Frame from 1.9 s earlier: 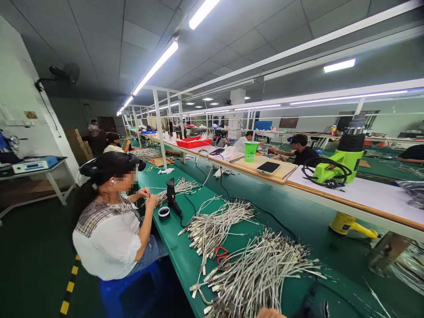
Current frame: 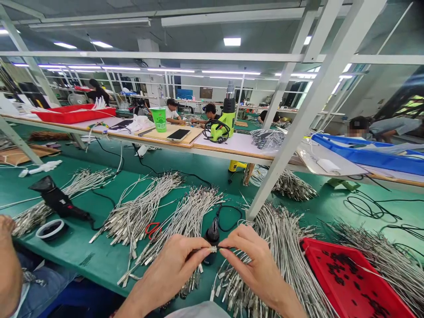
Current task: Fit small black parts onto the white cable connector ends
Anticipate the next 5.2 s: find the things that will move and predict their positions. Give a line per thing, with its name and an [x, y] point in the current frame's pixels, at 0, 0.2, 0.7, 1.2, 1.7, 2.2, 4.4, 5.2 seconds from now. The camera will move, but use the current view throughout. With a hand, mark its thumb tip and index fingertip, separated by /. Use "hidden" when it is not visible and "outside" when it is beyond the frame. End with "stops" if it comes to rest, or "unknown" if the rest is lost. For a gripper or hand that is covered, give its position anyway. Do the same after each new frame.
white cable with connector: [213, 250] [213, 249] [212, 235] [213, 225] [213, 226] [212, 226] hidden [210, 234]
left hand: [212, 248]/[212, 263] [212, 246]/[213, 262] [210, 233]/[208, 245] [209, 221]/[206, 232] stops
right hand: [225, 248]/[219, 248] [225, 249]/[220, 248] [224, 236]/[222, 238] [222, 225]/[221, 228] stops

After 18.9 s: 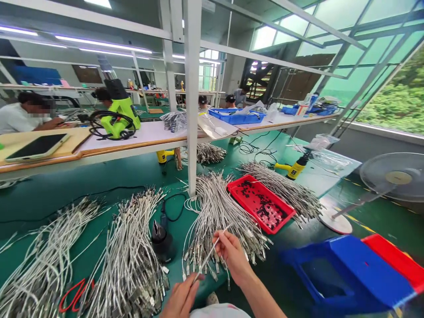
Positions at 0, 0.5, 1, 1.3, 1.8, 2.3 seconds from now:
white cable with connector: [212, 250] [204, 264] [218, 254] [233, 247] [245, 240] [249, 235]
right hand: [219, 233]/[214, 236] [218, 232]/[209, 233] [229, 230]/[218, 237] [235, 231]/[237, 240] [245, 227]/[246, 235] [251, 221]/[244, 229]

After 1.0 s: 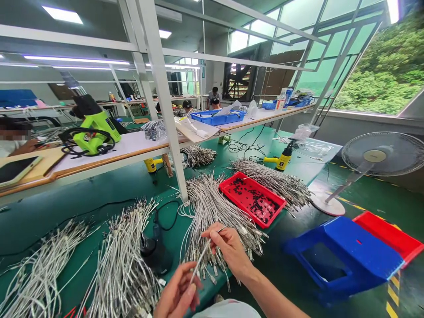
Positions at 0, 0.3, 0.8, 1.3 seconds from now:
white cable with connector: [201, 257] [216, 248] [230, 238] [234, 233]
left hand: [196, 278]/[200, 260] [216, 249]/[218, 261] [232, 240]/[233, 240] [236, 233]/[237, 241]
right hand: [210, 231]/[201, 240] [217, 231]/[221, 240] [228, 226]/[231, 234] [234, 219]/[229, 228]

